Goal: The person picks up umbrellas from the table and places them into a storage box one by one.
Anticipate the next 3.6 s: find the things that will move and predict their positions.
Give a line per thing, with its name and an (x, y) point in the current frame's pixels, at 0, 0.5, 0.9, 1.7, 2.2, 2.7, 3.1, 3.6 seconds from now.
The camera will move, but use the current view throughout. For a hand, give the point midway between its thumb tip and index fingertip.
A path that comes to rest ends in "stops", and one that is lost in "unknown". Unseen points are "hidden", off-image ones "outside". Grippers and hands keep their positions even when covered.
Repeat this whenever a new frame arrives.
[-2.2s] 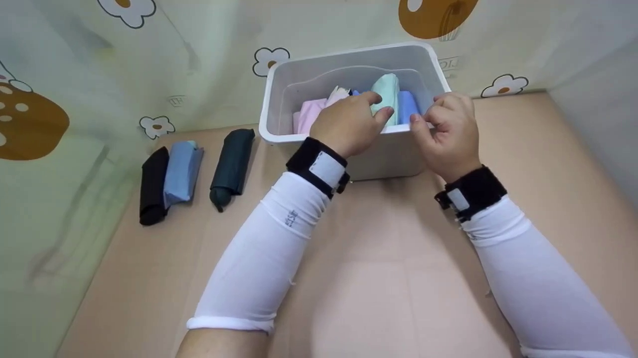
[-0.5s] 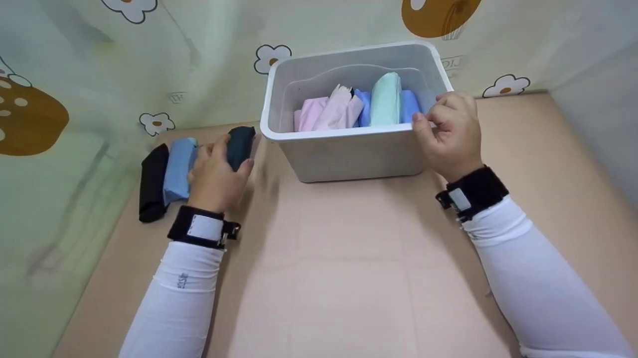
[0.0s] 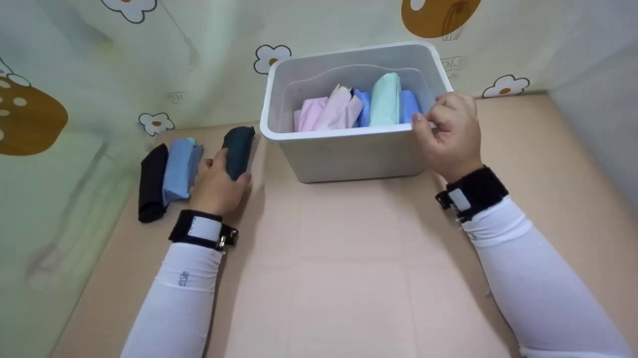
dark green folded umbrella: (235, 158) (236, 159) (236, 159) (237, 160) (238, 162) (238, 162) (235, 160) (223, 151)
left hand: (232, 162) (231, 167) (233, 166) (231, 168) (232, 168) (233, 167) (227, 164) (212, 162)

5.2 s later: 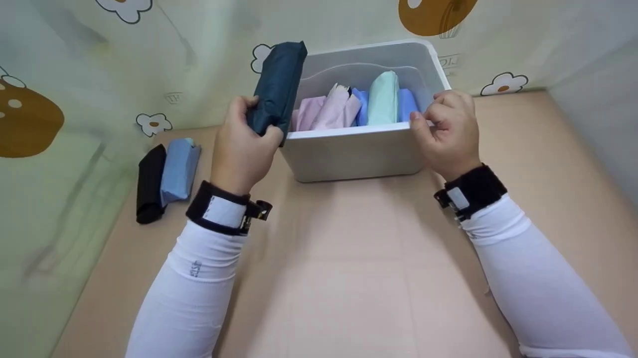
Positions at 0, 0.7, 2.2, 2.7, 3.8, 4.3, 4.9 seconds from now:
dark green folded umbrella: (278, 89) (294, 76) (314, 86) (306, 86) (296, 99) stops
black folded umbrella: (151, 184) (151, 184) (151, 184) (151, 184) (151, 184) (142, 178) (143, 172)
left hand: (262, 116) (277, 100) (301, 91) (304, 89) (170, 181) (155, 198) (142, 195)

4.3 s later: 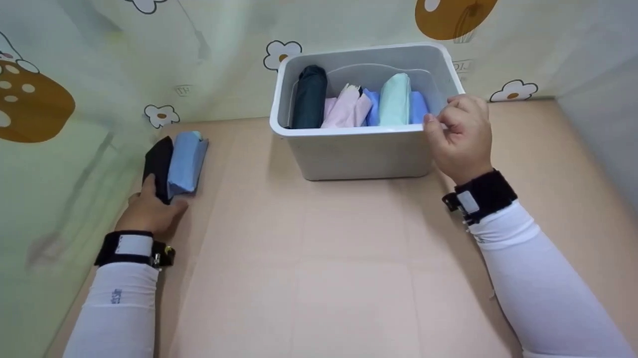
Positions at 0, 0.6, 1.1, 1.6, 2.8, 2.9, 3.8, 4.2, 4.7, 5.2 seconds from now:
black folded umbrella: (158, 169) (157, 163) (156, 166) (144, 167) (315, 74) (326, 67) (362, 77) (367, 82) (369, 85) (376, 92)
left hand: (162, 190) (148, 187) (147, 190) (134, 179) (300, 86) (310, 85) (351, 87) (351, 93) (356, 92) (369, 100)

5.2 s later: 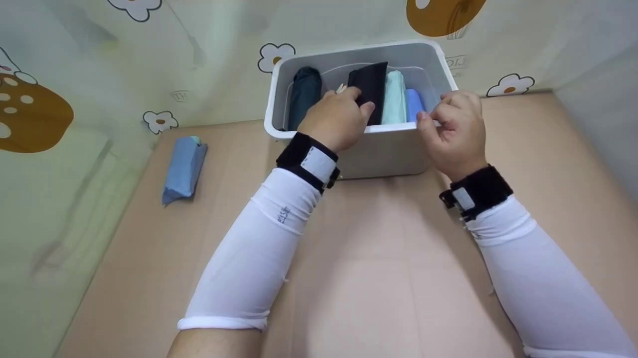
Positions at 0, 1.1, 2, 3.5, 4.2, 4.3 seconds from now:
light blue folded umbrella with turquoise handle: (184, 170) (184, 170) (184, 170) (216, 175) (198, 144) (196, 137)
left hand: (362, 99) (310, 127) (212, 163) (199, 192) (188, 164) (188, 155)

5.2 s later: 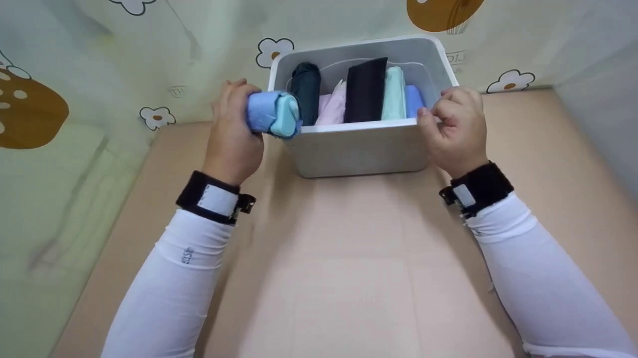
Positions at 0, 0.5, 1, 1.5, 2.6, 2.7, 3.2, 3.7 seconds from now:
light blue folded umbrella with turquoise handle: (270, 113) (286, 109) (318, 103) (333, 100) (334, 93) stops
left hand: (249, 115) (271, 105) (307, 101) (312, 83) (332, 97) (331, 97) (319, 89) (303, 100)

